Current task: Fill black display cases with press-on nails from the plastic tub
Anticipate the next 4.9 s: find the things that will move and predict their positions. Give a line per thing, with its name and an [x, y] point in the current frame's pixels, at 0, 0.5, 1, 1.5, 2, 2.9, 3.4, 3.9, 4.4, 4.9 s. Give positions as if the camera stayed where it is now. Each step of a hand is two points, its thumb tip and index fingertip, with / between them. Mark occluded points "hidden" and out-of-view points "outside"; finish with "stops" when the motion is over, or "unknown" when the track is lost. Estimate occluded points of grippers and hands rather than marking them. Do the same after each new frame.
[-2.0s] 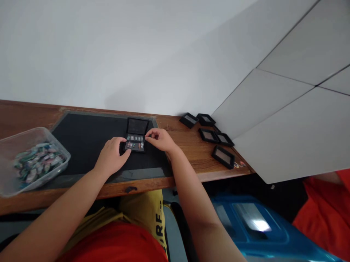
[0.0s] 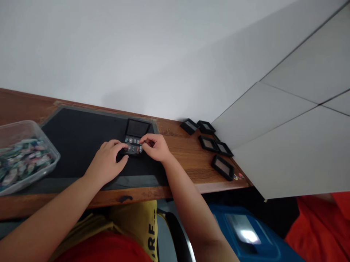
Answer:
black display case filled with nails: [135, 142] [135, 141] [135, 140] [136, 140] [135, 141] [135, 143] [136, 145] [135, 148] [132, 148] [131, 149]
left hand: [126, 155]/[128, 149] [126, 156]/[128, 145] [123, 154]/[126, 147] [121, 150]/[120, 153] [123, 148]/[118, 152] [123, 147]/[118, 149] [122, 149]/[119, 151] [117, 146]/[117, 145] [118, 141]/[116, 145] [124, 149]/[117, 150]
right hand: [143, 146]/[139, 146] [148, 141]/[143, 143] [150, 142]/[145, 145] [149, 143]/[145, 144] [147, 144]/[143, 146] [152, 136]/[151, 127] [154, 123]/[147, 132] [146, 132]/[148, 141] [136, 154]/[143, 153] [136, 159]/[142, 155]

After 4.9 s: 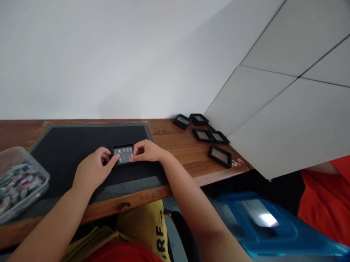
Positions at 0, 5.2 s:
right hand: [128, 163]/[135, 158] [195, 154]/[186, 148]

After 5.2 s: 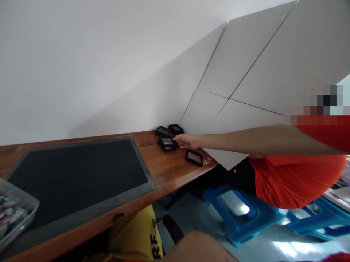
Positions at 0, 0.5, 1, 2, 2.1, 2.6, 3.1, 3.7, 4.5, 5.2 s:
black hinged display case: [167, 142] [167, 143] [166, 145] [107, 149] [106, 150] [104, 148] [105, 147] [116, 148] [115, 155] [113, 152]
right hand: [171, 156]/[165, 153] [163, 141]/[170, 135] [167, 144]/[167, 143] [109, 156]/[112, 153] [109, 157]/[112, 154] [109, 158]/[111, 156] [108, 160]/[110, 159] [110, 153]/[113, 155] [114, 158]/[116, 160] [113, 153]/[122, 158]

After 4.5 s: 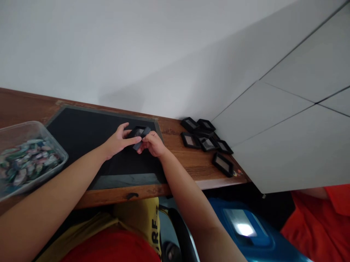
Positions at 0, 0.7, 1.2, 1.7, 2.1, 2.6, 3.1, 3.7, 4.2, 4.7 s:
black hinged display case: [141, 137] [140, 133] [138, 132] [139, 133] [141, 133] [135, 128] [131, 127] [125, 130] [128, 135] [132, 136]
left hand: [141, 137]/[129, 123] [143, 141]/[132, 121] [145, 145]/[124, 112] [147, 145]/[133, 124] [146, 145]/[134, 124] [123, 114]/[128, 121] [105, 107]/[124, 120] [130, 119]/[124, 121] [131, 132]/[124, 123] [129, 133]/[121, 116]
right hand: [140, 139]/[140, 142] [140, 135]/[147, 142] [141, 135]/[144, 135] [140, 134]/[145, 137] [142, 136]/[145, 137] [146, 138]/[146, 136] [146, 145]/[146, 141] [141, 148]/[140, 144] [178, 132]/[188, 129] [174, 135]/[179, 129]

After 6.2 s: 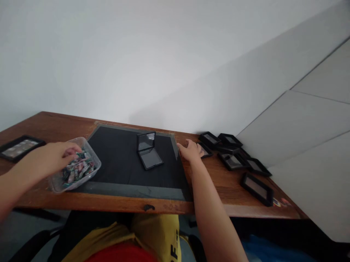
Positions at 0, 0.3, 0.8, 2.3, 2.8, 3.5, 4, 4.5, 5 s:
small press-on nail: hidden [110, 145] [150, 153] [145, 155] [143, 158] hidden hidden hidden hidden
small press-on nail: hidden hidden hidden hidden hidden [159, 159] [149, 154] stops
left hand: [77, 153]/[78, 149] [106, 148]/[107, 145] [146, 154]/[148, 154] unknown
right hand: [178, 143]/[185, 140] [177, 141]/[182, 137] [151, 156]/[149, 154] [153, 150]/[152, 151] [144, 158]/[144, 157] [153, 157]/[149, 156] [148, 157]/[147, 155] [149, 160]/[148, 157] [147, 160]/[148, 157]

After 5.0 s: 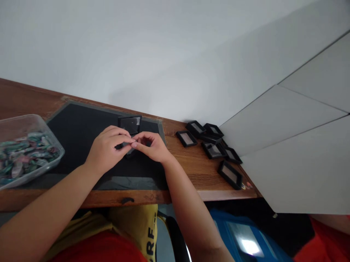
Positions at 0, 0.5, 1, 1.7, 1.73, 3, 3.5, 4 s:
left hand: [132, 140]/[133, 142] [127, 139]/[128, 140] [128, 142]/[129, 142] [127, 142]/[127, 126] [127, 142]/[127, 126] [125, 139]/[128, 136] [102, 147]/[114, 145] unknown
right hand: [129, 146]/[132, 143] [138, 140]/[138, 135] [138, 140]/[134, 140] [137, 142]/[136, 130] [137, 142]/[135, 131] [131, 143]/[129, 138] [138, 135]/[137, 135] [149, 127]/[148, 131]

